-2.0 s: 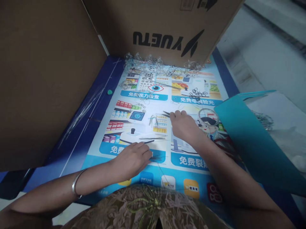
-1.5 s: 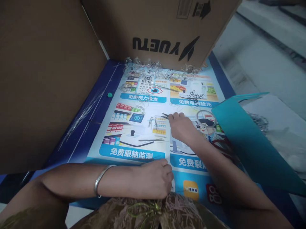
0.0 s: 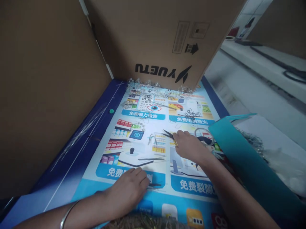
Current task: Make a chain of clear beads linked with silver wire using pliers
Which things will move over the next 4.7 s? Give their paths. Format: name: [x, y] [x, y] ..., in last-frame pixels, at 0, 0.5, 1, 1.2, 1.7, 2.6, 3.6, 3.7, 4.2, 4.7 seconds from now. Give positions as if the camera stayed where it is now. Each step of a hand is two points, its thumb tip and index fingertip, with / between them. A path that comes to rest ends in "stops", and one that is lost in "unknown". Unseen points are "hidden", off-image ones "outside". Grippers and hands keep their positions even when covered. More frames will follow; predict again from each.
yellow-handled needle-nose pliers: [172, 136] [170, 133] [165, 133] [163, 134] [162, 135] [162, 135] [165, 132] [167, 130] [173, 129] [167, 131]
left hand: [144, 190]/[146, 188] [147, 154]/[146, 157] [158, 111]/[157, 115] [163, 113]/[162, 116] [170, 121]/[171, 120] [170, 120]/[169, 121] [163, 117]/[166, 118] [164, 119]/[168, 119] [165, 117]/[169, 117] [150, 134]/[149, 134]
right hand: [179, 143]/[175, 138] [177, 143]/[174, 138] [170, 141]/[168, 138] [165, 140]/[166, 138] [163, 140]/[165, 138] [164, 141]/[166, 139] [167, 138]/[167, 132] [169, 136]/[170, 130] [174, 134]/[176, 131] [169, 136]/[170, 131]

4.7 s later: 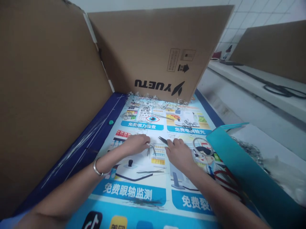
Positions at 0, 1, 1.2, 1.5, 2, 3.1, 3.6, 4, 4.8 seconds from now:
yellow-handled needle-nose pliers: [165, 142] [163, 143] [162, 143] [162, 144] [162, 143] [166, 141] [165, 146] [163, 147] [162, 150]
left hand: [148, 145]/[148, 145] [150, 150]/[152, 150] [152, 154]/[157, 153] [152, 153]/[154, 154] [147, 150]/[148, 152] [150, 150]/[151, 152] [155, 154]/[155, 160] [153, 145]/[153, 149] [155, 154]/[156, 157]
right hand: [167, 147]/[169, 142] [165, 148]/[166, 143] [165, 149]/[165, 143] [165, 149]/[165, 144] [164, 149]/[165, 143] [161, 147]/[162, 147] [161, 151]/[161, 149] [166, 146]/[159, 151] [160, 154]/[160, 157]

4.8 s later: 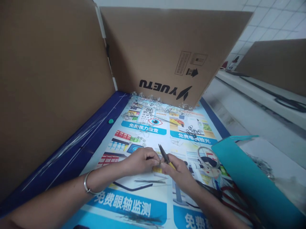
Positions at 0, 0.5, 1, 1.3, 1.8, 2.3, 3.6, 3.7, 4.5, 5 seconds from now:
clear bead and silver wire link: [160, 162] [161, 158] [158, 159] [156, 160] [154, 152] [152, 152] [152, 155] stops
left hand: [158, 161]/[159, 165] [161, 158]/[159, 156] [160, 155]/[162, 161] [159, 154]/[159, 161] [153, 143]/[151, 148] [152, 142]/[149, 147] [153, 146]/[151, 152] [153, 146]/[151, 152] [154, 146]/[151, 153] [155, 146]/[152, 152]
right hand: [163, 162]/[163, 165] [163, 162]/[163, 168] [159, 163]/[161, 172] [158, 163]/[159, 172] [163, 161]/[162, 161] [168, 159]/[167, 154] [171, 159]/[166, 155] [171, 160]/[166, 155] [170, 160]/[167, 156] [168, 162]/[167, 158]

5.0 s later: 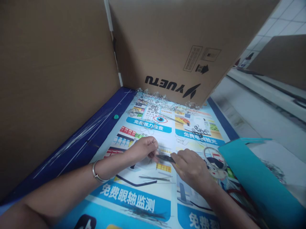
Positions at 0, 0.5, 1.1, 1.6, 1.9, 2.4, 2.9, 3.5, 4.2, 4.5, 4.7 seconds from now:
yellow-handled needle-nose pliers: [169, 159] [171, 163] [172, 159] [169, 158] [166, 160] [164, 161] [164, 161] [166, 161] [169, 157] [178, 147] [179, 147]
clear bead and silver wire link: [156, 153] [157, 155] [158, 152] [157, 152] [155, 154] [155, 154] [155, 154] [157, 153] [155, 146] [162, 145] [166, 148]
left hand: [161, 144]/[157, 149] [161, 149]/[159, 153] [160, 144]/[160, 152] [159, 144]/[158, 150] [160, 146]/[160, 151] [161, 148]/[160, 153] [160, 147]/[160, 154] [159, 147]/[162, 154] [155, 138]/[157, 141] [161, 143]/[160, 147] [166, 148]/[166, 149]
right hand: [174, 160]/[172, 157] [172, 166]/[173, 165] [174, 162]/[172, 161] [175, 159]/[171, 153] [175, 161]/[168, 156] [173, 162]/[166, 157] [172, 163]/[167, 157] [167, 165]/[168, 160] [169, 160]/[168, 155] [176, 151]/[173, 150] [178, 150]/[174, 149]

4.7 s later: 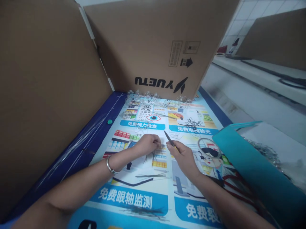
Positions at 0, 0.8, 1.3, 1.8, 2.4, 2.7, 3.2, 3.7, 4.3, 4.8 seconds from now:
yellow-handled needle-nose pliers: [171, 142] [170, 143] [168, 146] [160, 151] [161, 150] [163, 148] [166, 149] [162, 151] stops
clear bead and silver wire link: [160, 144] [155, 147] [151, 148] [153, 151] [155, 155] [157, 150] [152, 142] [150, 149] [151, 151] [151, 151]
left hand: [160, 144]/[160, 146] [146, 150]/[145, 152] [147, 149]/[150, 151] [150, 146]/[153, 148] [151, 149]/[151, 153] [155, 148]/[157, 150] [150, 138]/[148, 142] stops
right hand: [169, 145]/[167, 145] [168, 146]/[165, 146] [166, 149]/[165, 147] [158, 157]/[157, 159] [156, 157]/[158, 159] [158, 155]/[159, 157] [163, 152]/[164, 149] [168, 152]/[164, 147] [169, 153]/[164, 149] [169, 153]/[163, 150]

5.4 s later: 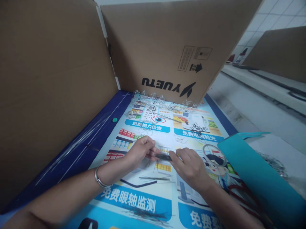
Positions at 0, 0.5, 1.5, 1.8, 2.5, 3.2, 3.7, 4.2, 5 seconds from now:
yellow-handled needle-nose pliers: [167, 158] [167, 158] [166, 157] [163, 158] [161, 159] stops
right hand: [172, 159]/[170, 154] [169, 161]/[169, 157] [170, 158]/[168, 152] [170, 159]/[165, 153] stops

